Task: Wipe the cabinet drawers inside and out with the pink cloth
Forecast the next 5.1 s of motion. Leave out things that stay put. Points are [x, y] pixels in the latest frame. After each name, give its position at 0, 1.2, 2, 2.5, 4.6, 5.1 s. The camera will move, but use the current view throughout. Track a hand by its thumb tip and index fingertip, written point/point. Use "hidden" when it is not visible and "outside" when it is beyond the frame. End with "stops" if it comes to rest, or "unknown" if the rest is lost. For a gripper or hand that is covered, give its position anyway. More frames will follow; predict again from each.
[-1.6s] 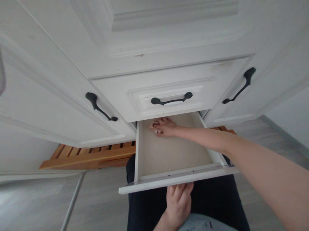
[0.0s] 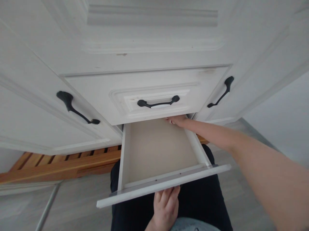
pink cloth: hidden [107, 185] [131, 177] [169, 164] hidden [247, 175]
left hand: [173, 194]/[178, 187] [176, 196]/[181, 188] [175, 196]/[180, 188] [174, 196]/[180, 190] [173, 190]/[179, 187] [171, 184]/[177, 178]

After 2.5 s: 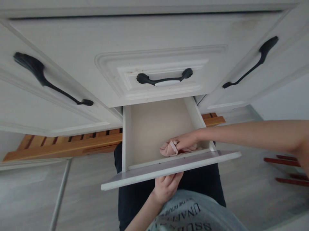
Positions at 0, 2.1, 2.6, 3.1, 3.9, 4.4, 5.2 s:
pink cloth: [171, 148] hidden [260, 165] [126, 154] [131, 128] [127, 118] [124, 123]
white drawer with black handle: [164, 144] [164, 148] [167, 141] [166, 131] [164, 119] [164, 115] [157, 119]
left hand: [175, 176]/[182, 172] [175, 171]/[181, 170] [173, 166]/[179, 161] unknown

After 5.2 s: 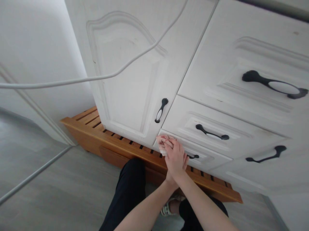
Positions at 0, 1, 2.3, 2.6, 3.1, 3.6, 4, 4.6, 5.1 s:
pink cloth: [163, 143] [159, 139] [165, 144] [161, 148] [190, 159] [191, 171] [163, 147] [171, 158] [200, 167]
left hand: [183, 167]/[189, 159] [164, 211]/[164, 204] [162, 221]/[161, 214] [162, 217]/[161, 210] [161, 218]/[160, 211] unknown
right hand: [169, 149]/[163, 141] [159, 146]/[155, 144] [164, 149]/[161, 146] [163, 151]/[161, 150] [194, 161]/[192, 153] [198, 172]/[193, 167] [162, 149]/[160, 146] [174, 161]/[171, 157] [204, 169]/[200, 167]

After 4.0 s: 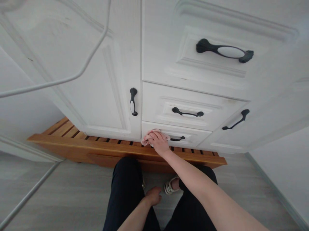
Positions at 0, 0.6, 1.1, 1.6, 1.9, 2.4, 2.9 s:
pink cloth: [150, 138] [160, 146] [188, 147] [205, 146] [167, 152] [158, 146] [195, 145]
left hand: [163, 198]/[161, 193] [163, 198]/[161, 192] [164, 200]/[162, 195] [164, 199]/[163, 195] [165, 200]/[163, 194] [164, 198]/[162, 193] [161, 193]/[165, 186]
right hand: [149, 140]/[147, 137] [164, 148]/[160, 145] [191, 147]/[188, 146] [209, 148]/[205, 143] [169, 152]/[166, 149] [160, 147]/[160, 146] [195, 145]/[195, 146]

